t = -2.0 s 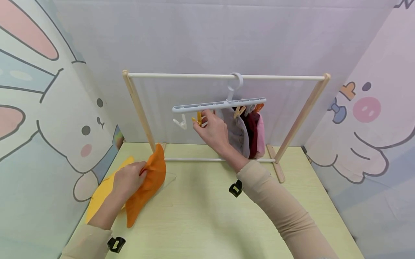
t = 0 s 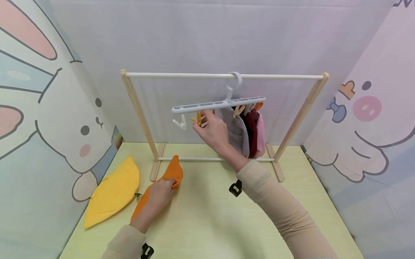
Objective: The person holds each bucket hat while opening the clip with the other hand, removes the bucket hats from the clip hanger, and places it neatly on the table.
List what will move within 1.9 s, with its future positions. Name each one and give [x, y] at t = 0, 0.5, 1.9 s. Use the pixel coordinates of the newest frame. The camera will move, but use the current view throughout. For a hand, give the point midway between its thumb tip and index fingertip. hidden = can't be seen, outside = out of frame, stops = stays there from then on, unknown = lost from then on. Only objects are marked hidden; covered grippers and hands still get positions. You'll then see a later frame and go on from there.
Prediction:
orange bucket hat: [162, 183] [160, 189] [163, 193]
left hand: [171, 190] [175, 195] [184, 201]

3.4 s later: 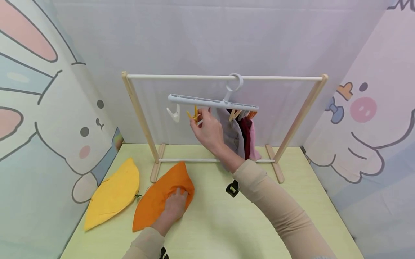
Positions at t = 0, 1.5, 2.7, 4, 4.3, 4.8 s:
gray bucket hat: [233, 137] [233, 137] [233, 137] [226, 141] stops
left hand: [184, 202] [184, 203] [193, 181] [207, 160] [209, 155] [213, 148]
right hand: [193, 117] [198, 121] [218, 130] [235, 132] [236, 134] [237, 136]

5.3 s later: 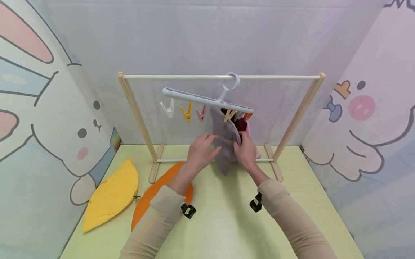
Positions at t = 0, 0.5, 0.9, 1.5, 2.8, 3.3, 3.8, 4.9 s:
gray bucket hat: [226, 142] [228, 147] [228, 150] [225, 157] [224, 162] [224, 163] [222, 163] [216, 164]
pale blue clip hanger: [213, 102] [213, 102] [213, 102] [213, 102] [212, 101] [211, 100] [209, 101] [203, 99]
left hand: [219, 144] [224, 139] [226, 135] [229, 127] [233, 121] [231, 120] [227, 119] [223, 120]
right hand: [238, 137] [240, 140] [241, 143] [240, 147] [234, 156] [233, 158] [231, 156] [226, 156]

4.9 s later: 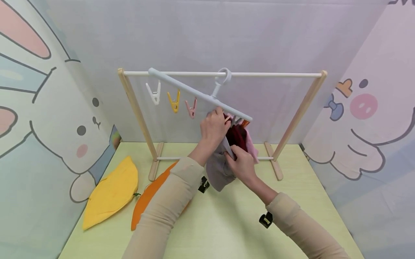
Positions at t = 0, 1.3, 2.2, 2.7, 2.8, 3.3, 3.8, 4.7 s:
gray bucket hat: [220, 162] [224, 164] [220, 176] [219, 185] [218, 187] [218, 192] stops
right hand: [228, 154] [233, 151] [226, 161] [224, 169] [224, 170] [224, 175] [228, 174] [231, 178]

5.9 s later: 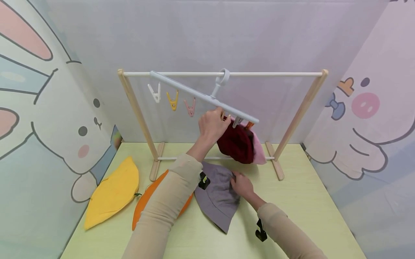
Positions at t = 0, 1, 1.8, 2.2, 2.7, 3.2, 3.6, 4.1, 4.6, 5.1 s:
dark red bucket hat: [237, 143] [237, 143] [237, 143] [237, 143] [235, 142] [234, 142] [234, 143] [235, 144] [236, 150] [241, 152]
right hand: [233, 177] [233, 168] [237, 151] [243, 145] [245, 142] [245, 142] [244, 144] [247, 146] [252, 144] [257, 144]

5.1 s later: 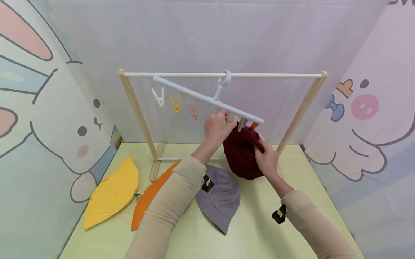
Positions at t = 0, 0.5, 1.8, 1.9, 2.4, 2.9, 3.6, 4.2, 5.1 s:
dark red bucket hat: [242, 153] [245, 155] [245, 160] [245, 161] [244, 162] [239, 165] [236, 168] stops
left hand: [232, 120] [233, 119] [231, 120] [230, 119] [231, 119] [238, 127] stops
right hand: [257, 144] [261, 146] [260, 151] [260, 151] [257, 153] [252, 155] [244, 160] [242, 166] [242, 166]

